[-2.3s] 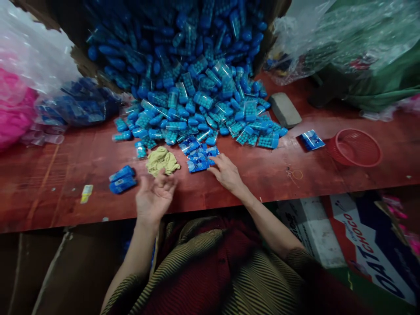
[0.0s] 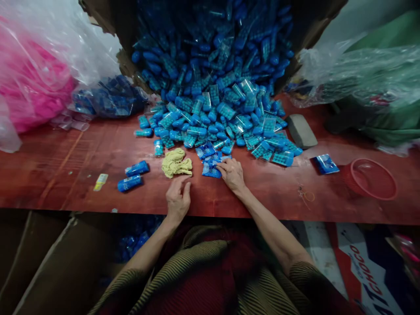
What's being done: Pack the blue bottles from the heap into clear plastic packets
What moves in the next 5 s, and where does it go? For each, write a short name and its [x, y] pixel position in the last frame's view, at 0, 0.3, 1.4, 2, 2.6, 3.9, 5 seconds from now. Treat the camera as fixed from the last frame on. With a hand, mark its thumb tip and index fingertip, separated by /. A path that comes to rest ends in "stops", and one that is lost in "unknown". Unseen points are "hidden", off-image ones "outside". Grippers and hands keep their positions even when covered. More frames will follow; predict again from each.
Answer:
blue printed plastic sleeve: [212, 171] [212, 174] [212, 180] [215, 183] [210, 185] [213, 183] [217, 186]
blue bottle: hidden hidden hidden hidden [240, 169] [232, 188] [218, 186]
left hand: [191, 183]/[191, 177] [208, 179]/[207, 176] [215, 177]/[211, 179] [209, 179]/[210, 185] [205, 184]/[208, 188] [206, 179]/[210, 188] [221, 186]/[218, 183]
right hand: [217, 167]/[215, 166] [216, 170]/[215, 167] [218, 175]/[217, 182] [250, 153]/[252, 149] [243, 164]/[247, 162] [237, 187]/[237, 185] [225, 194]/[224, 182]

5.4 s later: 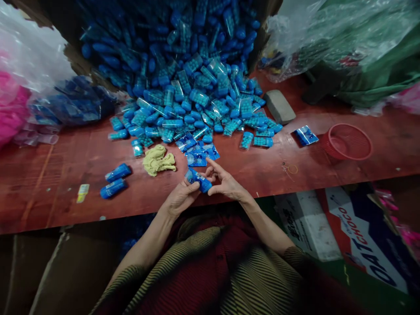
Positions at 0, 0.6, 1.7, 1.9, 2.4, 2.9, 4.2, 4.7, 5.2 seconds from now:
blue bottle in printed sleeve: [113, 188] [113, 188] [113, 188] [113, 188] [117, 195] [122, 195] [178, 183] [179, 182] [178, 186]
blue printed plastic sleeve: [199, 180] [198, 183] [125, 208] [89, 235] hidden hidden hidden hidden hidden
blue bottle: [199, 180] [198, 183] [125, 208] [89, 235] hidden hidden hidden hidden hidden
left hand: [203, 183]/[202, 176] [205, 185]/[205, 177] [134, 205]/[142, 205] [94, 226]/[106, 225] [102, 209]/[100, 208] [121, 196]/[123, 192] [174, 178]/[174, 177] [176, 177]/[177, 180] [178, 181]/[177, 183]
right hand: [205, 194]/[204, 159] [205, 194]/[199, 165] [166, 189]/[162, 185] [128, 188]/[126, 188] [123, 196]/[121, 191] [127, 197]/[128, 192] [183, 179]/[180, 177] [185, 184]/[184, 172] [183, 188]/[183, 176]

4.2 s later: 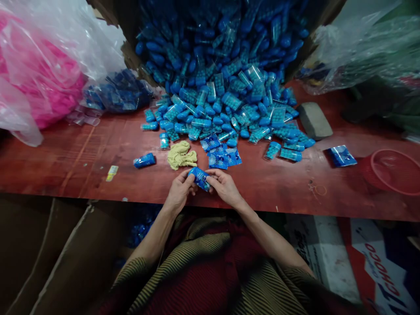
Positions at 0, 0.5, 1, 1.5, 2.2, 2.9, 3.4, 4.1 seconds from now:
left hand: [198, 174]/[197, 173] [200, 174]/[199, 177] [201, 178]/[198, 180] [199, 181]/[197, 178] [199, 182]/[194, 179] [204, 187]/[201, 180] [201, 184]/[199, 180] [196, 182]/[197, 182]
right hand: [206, 177]/[202, 174] [206, 182]/[206, 170] [204, 186]/[204, 174] [204, 184]/[204, 171] [201, 184]/[204, 169] [203, 187]/[201, 169] [204, 182]/[205, 177] [197, 189]/[196, 177]

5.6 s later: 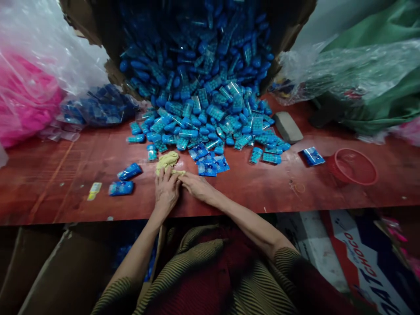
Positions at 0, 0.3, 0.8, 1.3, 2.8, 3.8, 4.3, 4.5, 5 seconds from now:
blue printed plastic sleeve: [207, 170] [207, 169] [206, 176] [206, 179] [206, 188] [208, 192] [204, 189] stops
blue bottle: [255, 155] [255, 155] [255, 155] [255, 155] [243, 165] [244, 167] [243, 165] [239, 168] [228, 191]
blue bottle: [272, 158] [272, 158] [272, 158] [272, 158] [266, 171] stops
left hand: [179, 179]/[180, 172] [189, 182]/[190, 177] [208, 175]/[205, 176] [209, 178]/[204, 178] [205, 181]/[205, 188] [205, 186]/[205, 192] [198, 184]/[200, 192] stops
right hand: [183, 181]/[178, 179] [211, 167]/[210, 167] [208, 174]/[207, 170] [212, 166]/[209, 166] [243, 169]/[242, 163] [213, 185]/[211, 178] [242, 172]/[238, 163] [239, 173]/[235, 166] [228, 198]/[221, 187]

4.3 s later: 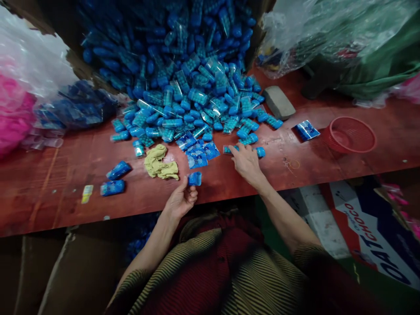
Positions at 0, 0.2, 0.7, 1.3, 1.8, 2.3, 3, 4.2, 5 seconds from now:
blue printed plastic sleeve: [194, 179] [194, 177] [197, 178] [198, 177] [195, 178] [200, 181] [192, 182] [128, 180] [128, 180]
blue bottle: [232, 150] [229, 153] [215, 177] [207, 181] [198, 180] [200, 181] [192, 182] [128, 180] [128, 180]
left hand: [188, 175]/[190, 182] [189, 174]/[191, 182] [190, 173]/[192, 182] [193, 173]/[195, 179] [197, 176]/[198, 173] [205, 186]/[208, 178] [194, 183]/[199, 180] unknown
right hand: [233, 156]/[228, 149] [230, 159]/[225, 151] [218, 184]/[209, 175] [211, 187]/[206, 177] [207, 187]/[202, 178] [207, 193]/[200, 170] [198, 191]/[194, 173] [191, 167]/[192, 161] [200, 158]/[200, 159]

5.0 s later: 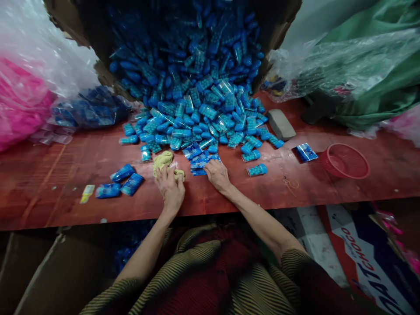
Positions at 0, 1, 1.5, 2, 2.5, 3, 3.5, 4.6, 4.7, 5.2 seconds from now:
blue bottle: [257, 170] [257, 170] [257, 170] [257, 170] [257, 170] [249, 173] [233, 179] [236, 176] [236, 176] [221, 188]
blue printed plastic sleeve: [199, 169] [203, 176] [205, 182] [207, 185] [206, 187] [205, 188] [202, 184] stops
left hand: [184, 175]/[180, 168] [206, 176]/[200, 180] [208, 182]/[203, 186] [206, 185]/[202, 187] [206, 185]/[203, 189] [197, 182]/[197, 190] [193, 182]/[197, 187] [198, 183]/[196, 187] stops
right hand: [204, 168]/[203, 169] [207, 173]/[209, 181] [207, 179]/[209, 187] [210, 184]/[209, 185] [206, 181]/[207, 190] [246, 176]/[245, 170] [233, 186]/[232, 173] [214, 183]/[214, 169] [224, 179]/[225, 166] [225, 192]/[220, 182]

